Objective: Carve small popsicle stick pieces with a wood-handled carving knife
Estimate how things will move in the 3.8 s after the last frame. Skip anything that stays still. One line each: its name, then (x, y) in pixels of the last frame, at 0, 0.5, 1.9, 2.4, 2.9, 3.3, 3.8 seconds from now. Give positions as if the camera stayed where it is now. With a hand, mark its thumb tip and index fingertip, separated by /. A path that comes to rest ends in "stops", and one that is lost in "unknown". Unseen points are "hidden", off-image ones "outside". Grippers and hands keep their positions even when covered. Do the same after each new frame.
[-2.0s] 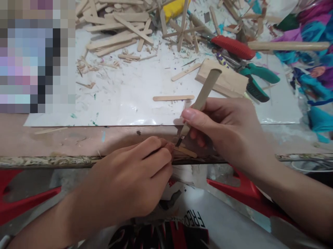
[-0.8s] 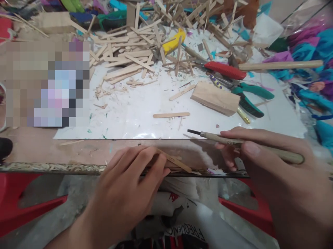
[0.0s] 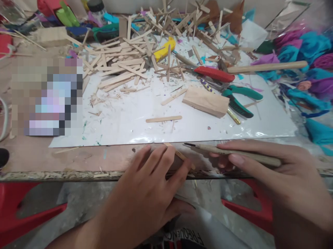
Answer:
wood-handled carving knife: (233, 154) (220, 158) hidden hidden hidden (205, 164) (205, 164)
wooden popsicle stick: (180, 156) (173, 159) (168, 154) stops
left hand: (193, 204)/(186, 160) (178, 198)/(177, 178) (161, 179)/(171, 172) (159, 180)/(172, 171) (160, 180)/(172, 173) (163, 180)/(171, 172) (163, 177)/(172, 172)
right hand: (216, 152)/(219, 148) (204, 158)/(201, 151) unknown

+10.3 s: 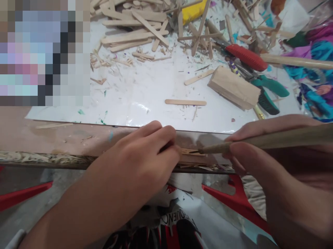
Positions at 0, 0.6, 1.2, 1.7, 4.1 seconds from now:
wood-handled carving knife: (265, 141) (259, 138) (258, 140) (250, 139) (272, 161)
left hand: (163, 148)/(164, 173) (161, 146)/(169, 166) (161, 147)/(167, 168) (161, 144)/(167, 166) (161, 149)/(165, 176)
right hand: (221, 138)/(231, 146) (210, 143)/(208, 150) (208, 145)/(202, 146) (207, 146)/(210, 130) (238, 154)/(225, 161)

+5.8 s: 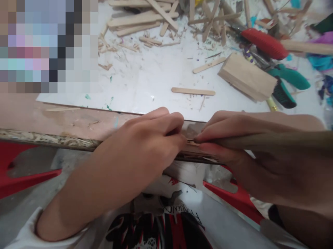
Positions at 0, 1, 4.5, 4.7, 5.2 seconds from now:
wood-handled carving knife: (260, 142) (291, 157) (287, 168) (278, 160) (262, 152)
left hand: (168, 136)/(171, 163) (172, 135)/(170, 161) (162, 139)/(174, 156) stops
right hand: (195, 142)/(201, 149) (240, 142)/(230, 141) (230, 156)/(225, 139) (219, 144)/(219, 144) (214, 136)/(214, 144)

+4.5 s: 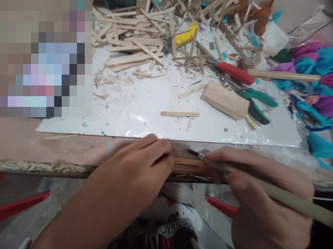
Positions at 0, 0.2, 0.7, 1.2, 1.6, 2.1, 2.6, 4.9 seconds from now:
wood-handled carving knife: (260, 186) (252, 179) (238, 171) (236, 172) (231, 172) (232, 170) (234, 177) (234, 205)
left hand: (153, 160)/(166, 176) (157, 158)/(168, 172) (157, 157)/(167, 175) (160, 157)/(166, 177) (159, 157)/(163, 178) (159, 157)/(163, 180) (157, 153)/(162, 179) (161, 158)/(166, 177)
right hand: (215, 174)/(209, 159) (205, 163)/(204, 163) (200, 155)/(200, 163) (199, 157)/(202, 164) (198, 157)/(200, 164) (197, 159)/(197, 163) (195, 177)/(203, 167) (201, 180)/(191, 176)

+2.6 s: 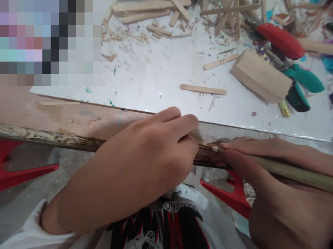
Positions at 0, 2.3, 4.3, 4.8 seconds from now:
wood-handled carving knife: (271, 166) (267, 196) hidden (286, 170)
wooden popsicle stick: (202, 144) (201, 142) (235, 118) (204, 143)
left hand: (176, 132)/(176, 161) (179, 139)/(180, 160) (189, 125)/(222, 130) (172, 127)/(192, 129)
right hand: (216, 162)/(225, 153) (221, 167)/(211, 161) unknown

